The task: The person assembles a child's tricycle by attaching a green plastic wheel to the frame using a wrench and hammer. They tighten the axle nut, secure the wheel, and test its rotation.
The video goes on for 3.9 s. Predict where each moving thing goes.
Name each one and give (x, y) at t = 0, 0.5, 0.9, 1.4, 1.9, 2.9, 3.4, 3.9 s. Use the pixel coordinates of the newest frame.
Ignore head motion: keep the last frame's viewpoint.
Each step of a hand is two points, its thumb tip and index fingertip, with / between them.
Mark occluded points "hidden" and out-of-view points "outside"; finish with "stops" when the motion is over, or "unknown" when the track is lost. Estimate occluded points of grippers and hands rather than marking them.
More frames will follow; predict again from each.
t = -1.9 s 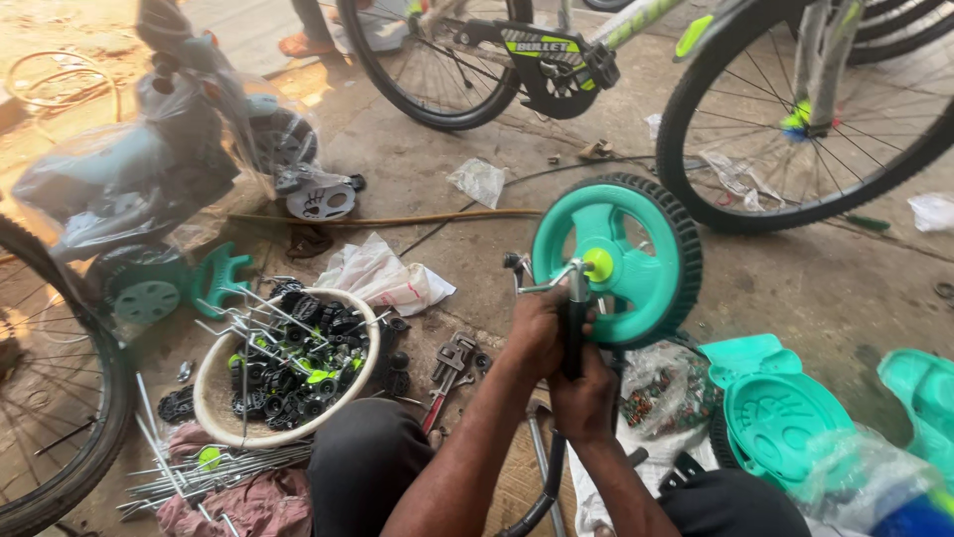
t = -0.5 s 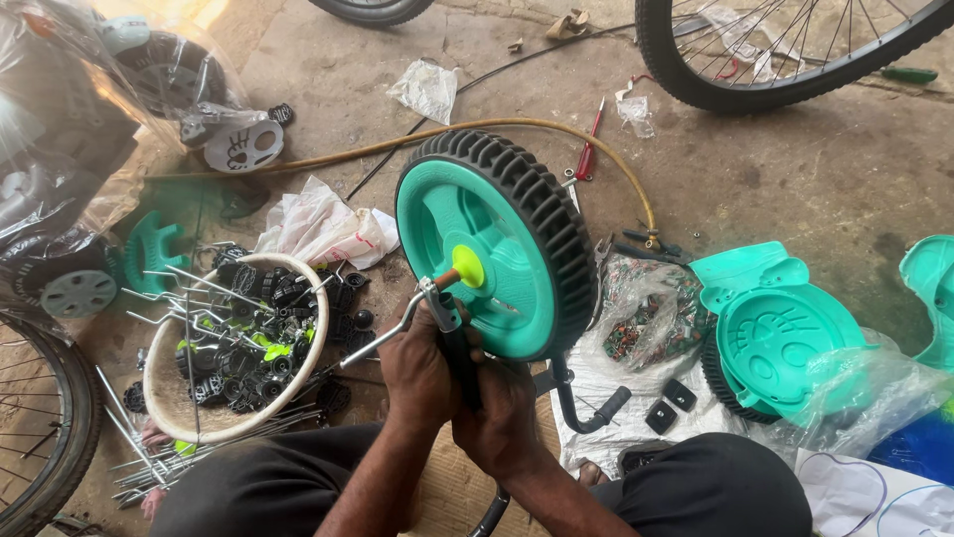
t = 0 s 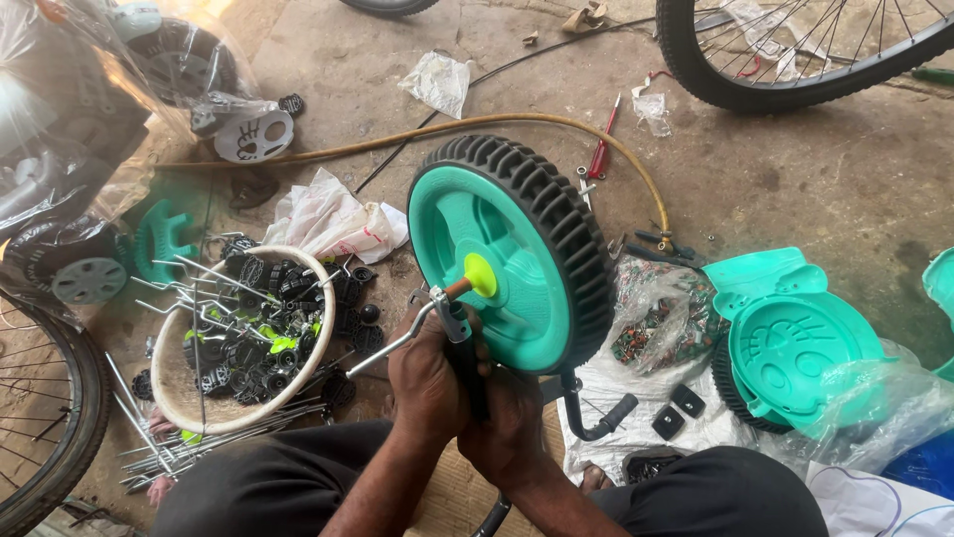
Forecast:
black tricycle fork with green wheel: (504, 283) (502, 281) (499, 286) (498, 291) (504, 297) (490, 309) (483, 300) (462, 302)
left hand: (438, 304)/(465, 285) (432, 301)/(464, 280) (439, 298)/(468, 277) (423, 303)/(461, 278) (443, 314)/(469, 283) (402, 350)/(426, 302) (403, 326)/(438, 296) (423, 331)/(427, 284)
right hand: (462, 382)/(469, 366) (453, 379)/(471, 364) (456, 384)/(471, 355) (458, 378)/(468, 369) (457, 385)/(467, 371) (433, 401)/(449, 388) (453, 398)/(464, 363) (439, 395)/(447, 372)

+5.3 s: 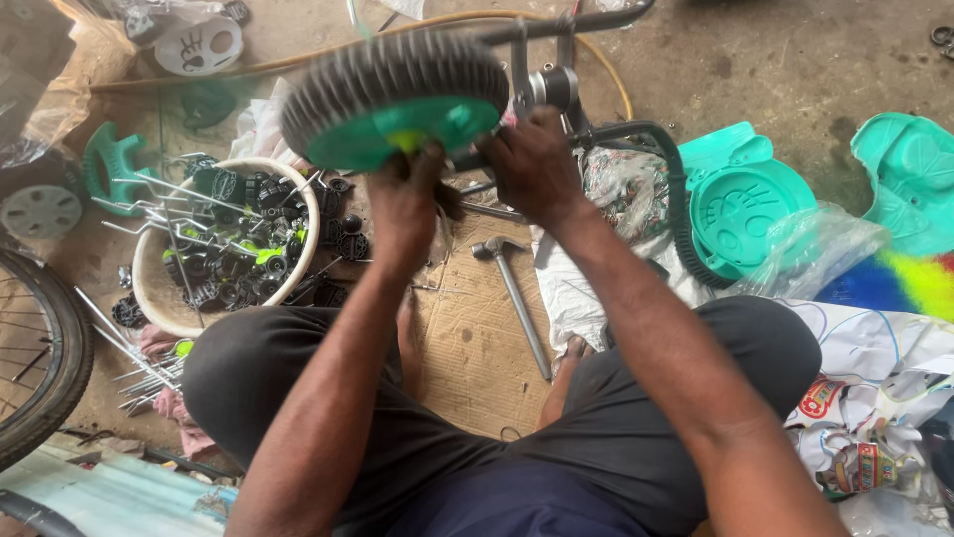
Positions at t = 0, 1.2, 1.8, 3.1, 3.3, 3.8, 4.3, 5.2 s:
black tricycle fork with green wheel: (447, 92) (481, 183) (473, 196) stops
left hand: (433, 148)/(440, 155) (450, 207)/(462, 233) (449, 209)/(460, 225) (444, 230)/(457, 246) (447, 225)/(457, 247) (447, 230)/(460, 246) (448, 238)/(449, 234) (464, 232)/(456, 233)
right hand: (492, 148)/(478, 142) (485, 229)/(467, 236) (476, 236)/(461, 242) (457, 240)/(464, 221) (463, 243)/(463, 228) (470, 239)/(467, 225) (473, 228)/(474, 220) (466, 226)/(456, 227)

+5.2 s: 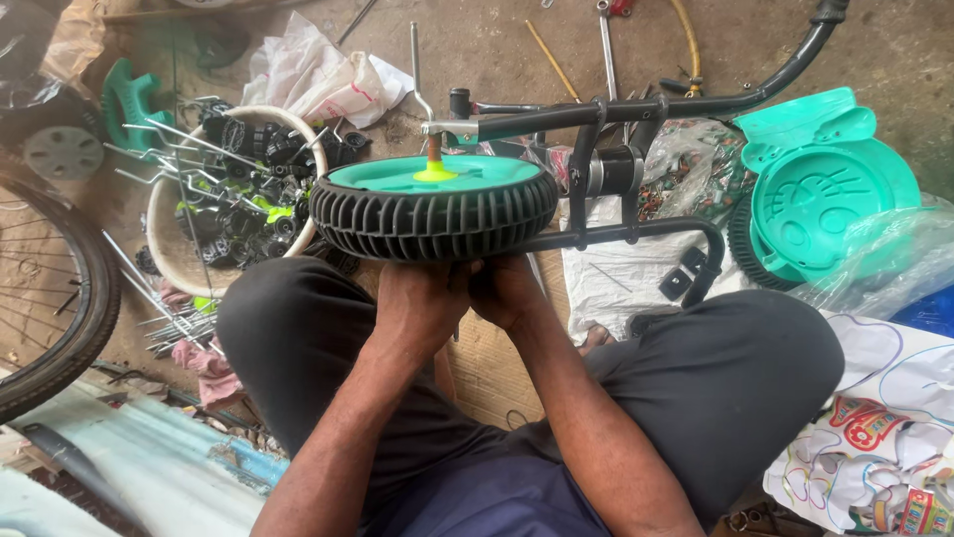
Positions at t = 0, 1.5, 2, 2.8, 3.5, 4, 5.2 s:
black tricycle fork with green wheel: (492, 204) (479, 211) (477, 208) (478, 197) (478, 202) (475, 194) (471, 204)
left hand: (473, 261)/(464, 260) (443, 259)/(452, 241) (433, 268)/(443, 263) (456, 253)/(455, 243) (454, 256)/(453, 246) (464, 248)/(458, 240) (450, 255)/(451, 251)
right hand: (482, 234)/(470, 235) (479, 223)/(451, 217) (475, 227)/(452, 219) (465, 232)/(462, 247) (467, 231)/(451, 237) (462, 237)/(460, 237) (472, 232)/(458, 234)

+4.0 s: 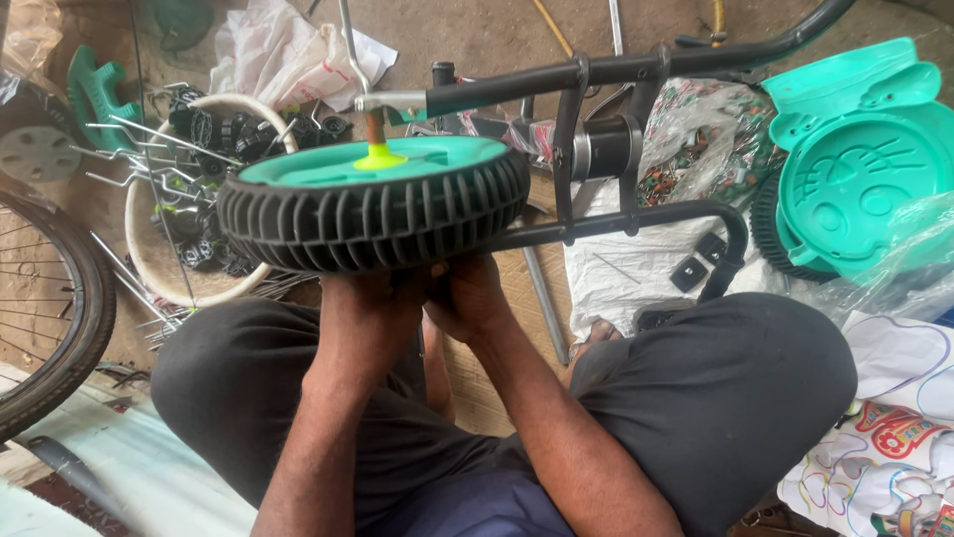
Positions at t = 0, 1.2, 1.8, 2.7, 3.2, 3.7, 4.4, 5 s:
black tricycle fork with green wheel: (444, 197) (441, 208) (431, 201) (437, 206) (440, 207) (440, 208) (443, 211) (446, 218)
left hand: (429, 266)/(422, 256) (416, 272)/(418, 266) (426, 264)/(424, 260) (417, 269)/(423, 267) (419, 270)/(425, 276) (424, 271)/(425, 268) (424, 275)/(424, 272) (427, 284)/(425, 275)
right hand: (436, 244)/(433, 244) (445, 238)/(430, 241) (427, 236)/(429, 253) (440, 245)/(434, 259) (431, 239)/(434, 266) (441, 236)/(435, 267) (455, 231)/(436, 249) (449, 242)/(431, 250)

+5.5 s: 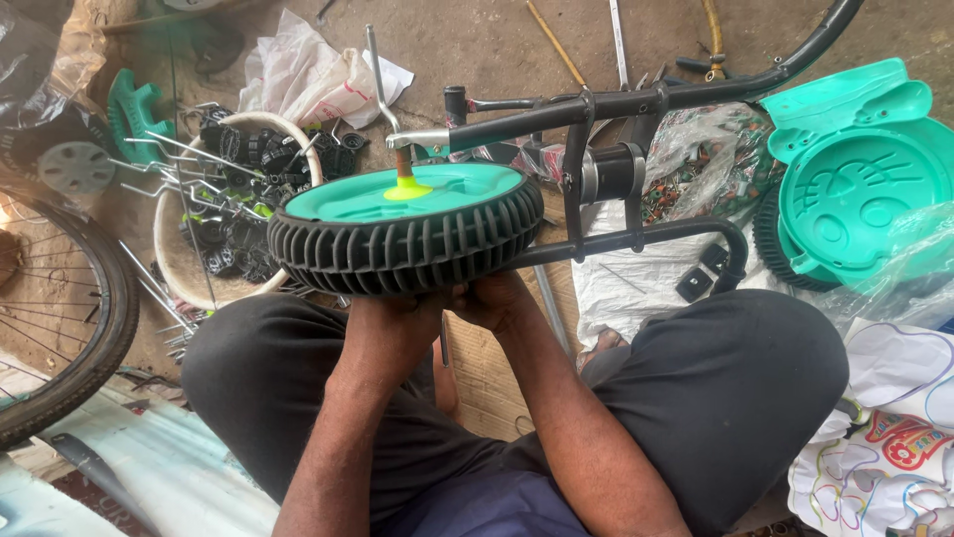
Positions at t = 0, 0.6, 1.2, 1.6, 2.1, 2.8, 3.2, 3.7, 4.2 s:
black tricycle fork with green wheel: (468, 221) (471, 216) (471, 215) (467, 201) (466, 182) (478, 190) (480, 184) stops
left hand: (449, 276)/(447, 269) (454, 281)/(448, 264) (452, 278)/(443, 265) (439, 282)/(442, 261) (435, 282)/(435, 252) (427, 274)/(432, 260) (431, 273)/(430, 254) (429, 271)/(433, 261) (423, 272)/(429, 263)
right hand: (463, 239)/(452, 258) (480, 237)/(458, 242) (468, 235)/(453, 250) (465, 237)/(453, 248) (473, 234)/(451, 235) (472, 217)/(447, 217) (479, 209)/(455, 218) (480, 209)/(455, 219) (470, 213)/(452, 221)

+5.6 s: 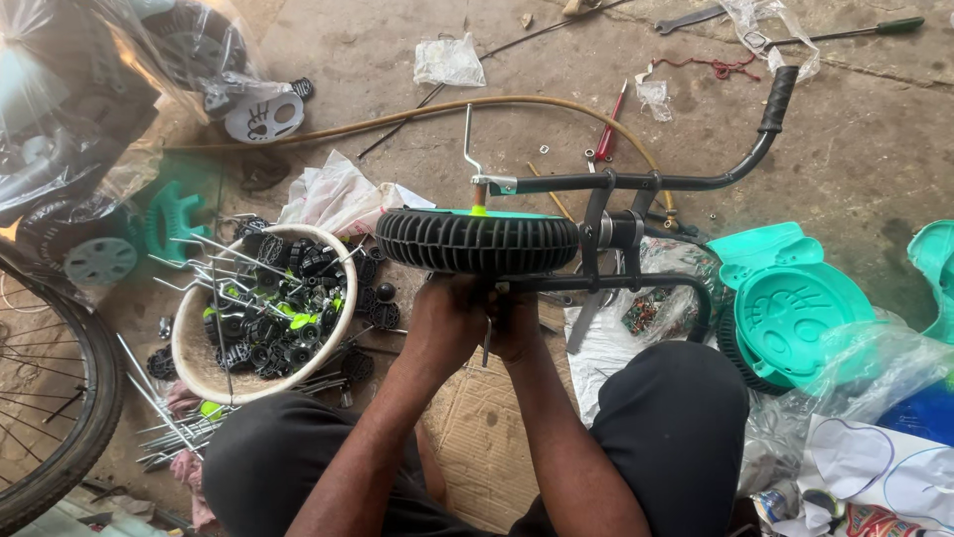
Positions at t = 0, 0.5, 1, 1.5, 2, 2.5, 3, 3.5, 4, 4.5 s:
black tricycle fork with green wheel: (522, 242) (522, 239) (519, 237) (508, 237) (505, 243) (497, 228) (497, 231) stops
left hand: (478, 294)/(486, 290) (482, 295)/(492, 281) (497, 278)/(496, 279) (484, 278)/(488, 285) (481, 267)/(483, 275) (480, 270)/(482, 269) (467, 266)/(474, 279) stops
right hand: (513, 267)/(506, 283) (512, 268)/(494, 276) (520, 351)/(518, 347) (567, 351)/(572, 345) (568, 353)/(572, 354) (506, 357)/(509, 352) (490, 293)/(488, 291) (481, 303)/(478, 299) (477, 296)/(482, 291) (483, 317)/(488, 293)

